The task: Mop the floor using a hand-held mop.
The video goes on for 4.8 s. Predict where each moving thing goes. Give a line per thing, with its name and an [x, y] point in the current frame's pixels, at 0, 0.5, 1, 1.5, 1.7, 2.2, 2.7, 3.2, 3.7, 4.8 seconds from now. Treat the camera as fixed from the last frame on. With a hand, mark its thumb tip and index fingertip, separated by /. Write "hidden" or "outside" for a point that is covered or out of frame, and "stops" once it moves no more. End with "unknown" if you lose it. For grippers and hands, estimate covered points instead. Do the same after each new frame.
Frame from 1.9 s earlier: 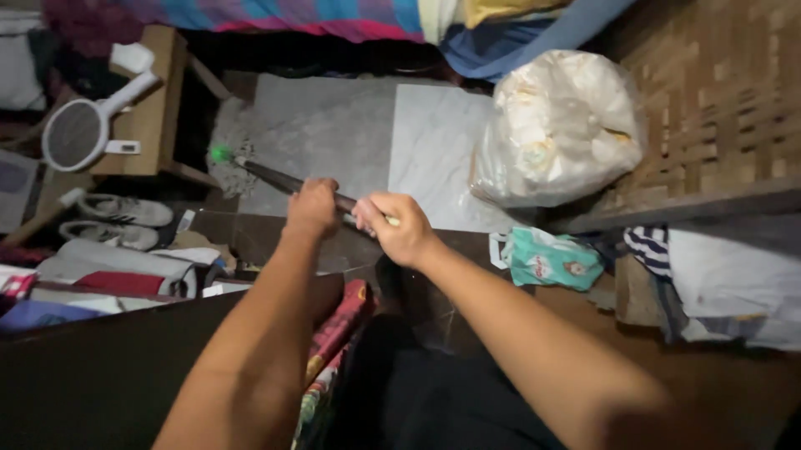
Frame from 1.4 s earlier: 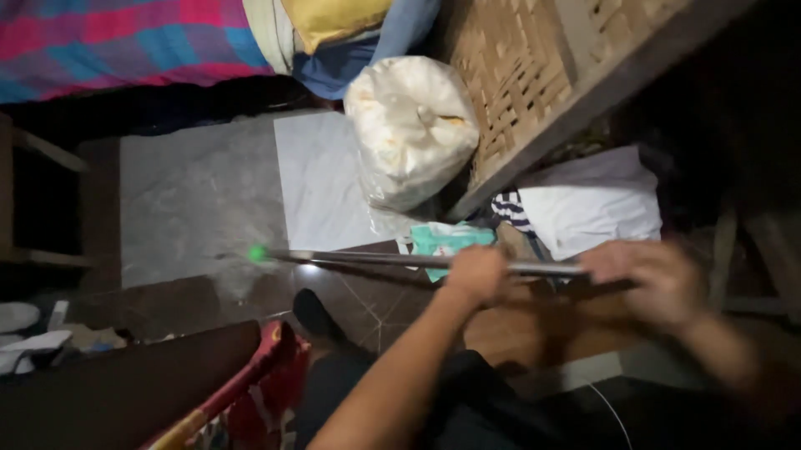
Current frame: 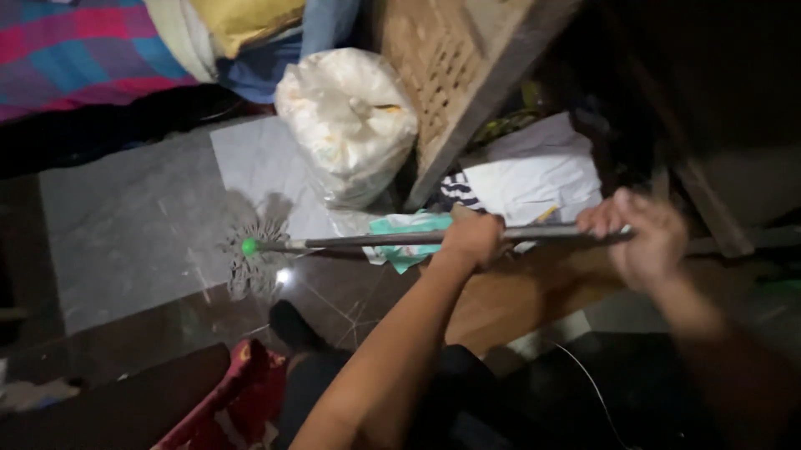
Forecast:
string mop with metal handle and green cap: [394, 239] [69, 249] [318, 240] [260, 228] [94, 241] [170, 244] [374, 250] [0, 263] [234, 250] outside
left hand: [508, 247]/[497, 237] [172, 253]/[173, 245] [411, 245]/[414, 236] [353, 233]/[352, 228] [204, 242]/[191, 228] [273, 243]/[271, 237] [481, 271]/[468, 263] [136, 269]/[119, 248] [339, 250]/[344, 240] [121, 243]/[107, 226]
right hand: [625, 190]/[620, 224] [168, 235]/[180, 258] [508, 216]/[489, 228] [418, 207]/[407, 224] [204, 210]/[210, 234] [283, 228]/[287, 243] [571, 242]/[556, 265] [70, 271]/[95, 284] [372, 240]/[374, 259] [43, 228]/[70, 245]

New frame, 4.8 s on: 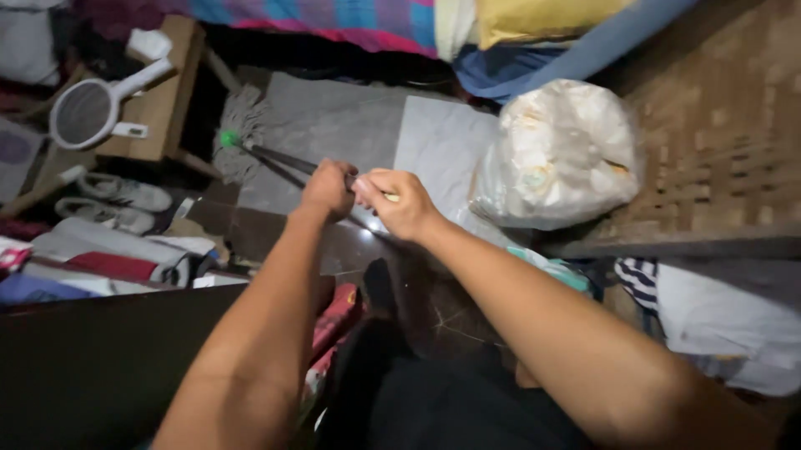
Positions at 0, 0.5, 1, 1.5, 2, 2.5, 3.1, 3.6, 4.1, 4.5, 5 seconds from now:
string mop with metal handle and green cap: [290, 162] [561, 298] [383, 205] [325, 174] [547, 300] [297, 175] [549, 301] [363, 205] [387, 206] [580, 329] [338, 143]
left hand: [357, 194]/[352, 174] [652, 360]/[668, 343] [447, 258]/[457, 230] [395, 212]/[395, 196] [674, 386]/[663, 363] [359, 214]/[359, 188] [665, 380]/[660, 359] [425, 252]/[428, 218] [465, 259]/[463, 230] [688, 439]/[666, 406] [391, 192]/[389, 166]
right hand: [359, 185]/[362, 203] [797, 413]/[769, 429] [494, 267]/[479, 276] [410, 208]/[408, 225] outside/[773, 434] [366, 209]/[367, 218] [778, 419]/[744, 415] [463, 265]/[455, 271] [501, 266]/[494, 277] outside [408, 192]/[401, 209]

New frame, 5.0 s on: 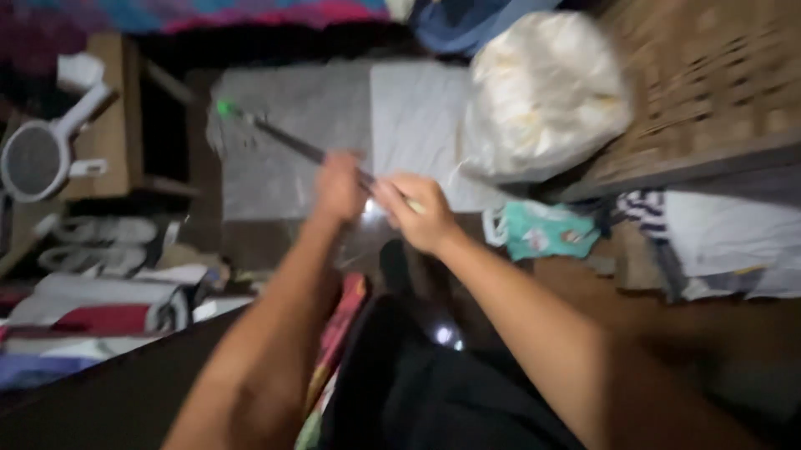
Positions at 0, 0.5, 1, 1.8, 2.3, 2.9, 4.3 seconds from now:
string mop with metal handle and green cap: [298, 146] [379, 227] [634, 404] [429, 228] outside [441, 218] [424, 212]
left hand: [369, 183]/[361, 156] [442, 261]/[443, 222] outside [476, 262]/[469, 233] outside [469, 248]/[466, 214] [446, 238]/[447, 219]
right hand: [383, 186]/[380, 206] [493, 292]/[485, 292] outside [536, 302]/[521, 316] outside [533, 299]/[520, 304] [503, 302]/[492, 306]

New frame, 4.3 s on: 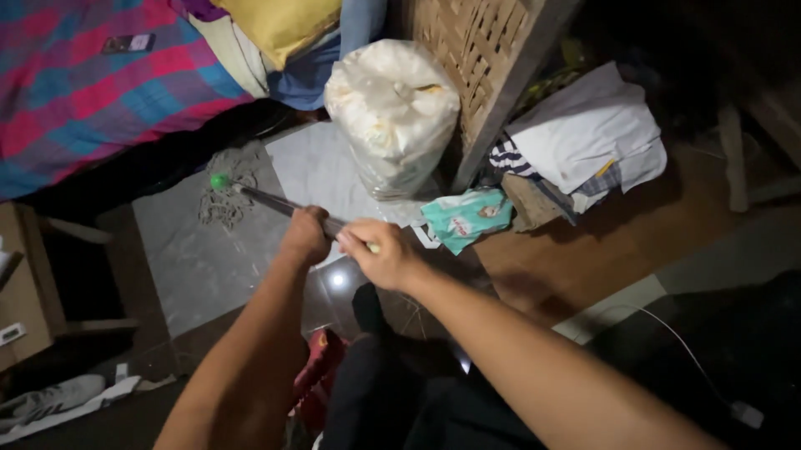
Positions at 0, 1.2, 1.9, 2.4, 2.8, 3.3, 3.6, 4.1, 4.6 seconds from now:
string mop with metal handle and green cap: [278, 205] [306, 204] [560, 303] [297, 247] [408, 279] [545, 322] [368, 299] [310, 285] [537, 222]
left hand: [332, 231]/[327, 215] [358, 241]/[359, 226] [670, 352]/[651, 336] [360, 263]/[355, 254] [471, 282]/[459, 269] [640, 344]/[624, 323] [430, 291]/[420, 277] [376, 289]/[363, 279] [627, 212]/[605, 204]
right hand: [343, 236]/[343, 247] [379, 250]/[378, 261] outside [396, 251]/[392, 268] [558, 265]/[552, 283] [792, 330]/[772, 350] [497, 274]/[486, 285] [418, 248]/[423, 262] [752, 142]/[760, 172]

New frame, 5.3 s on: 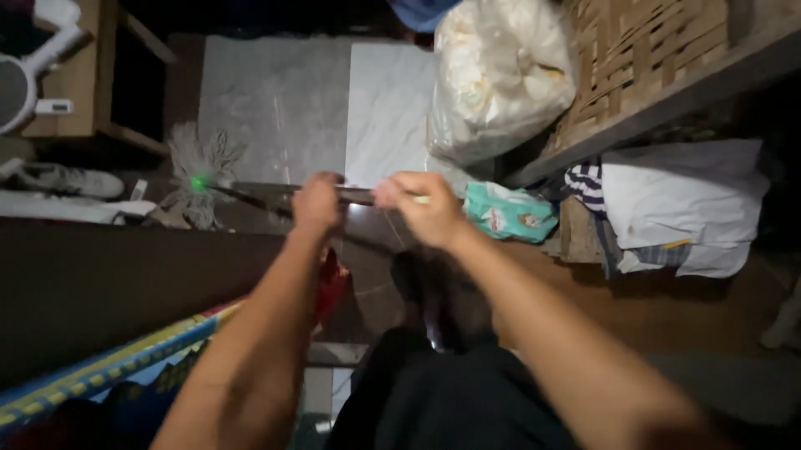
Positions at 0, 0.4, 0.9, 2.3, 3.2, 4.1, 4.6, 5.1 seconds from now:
string mop with metal handle and green cap: [278, 190] [466, 270] [553, 420] [460, 424] outside [381, 234] [478, 430] [267, 172]
left hand: [343, 201]/[343, 182] [520, 292]/[540, 271] outside outside outside [398, 265]/[401, 250] outside [332, 217]/[332, 205]
right hand: [391, 184]/[384, 201] [661, 353]/[635, 371] outside outside outside [437, 356]/[421, 359] outside [346, 228]/[333, 233]

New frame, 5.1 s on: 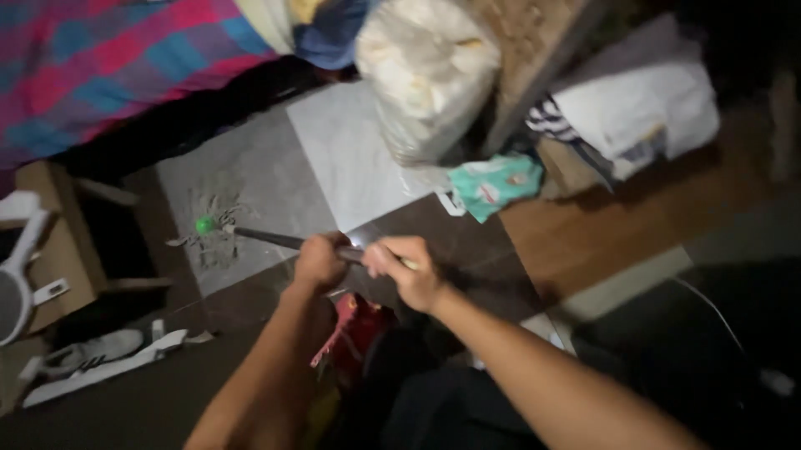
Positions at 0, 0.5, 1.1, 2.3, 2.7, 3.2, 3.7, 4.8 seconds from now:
string mop with metal handle and green cap: [285, 241] [458, 168] [228, 127] [98, 39] outside outside outside [107, 31]
left hand: [356, 255]/[351, 245] [551, 179]/[558, 150] [309, 133]/[302, 126] [177, 24]/[169, 34] outside outside [178, 9]/[172, 17] [169, 33]/[162, 47]
right hand: [379, 252]/[368, 263] [681, 113]/[667, 139] [315, 54]/[323, 84] outside outside outside outside outside

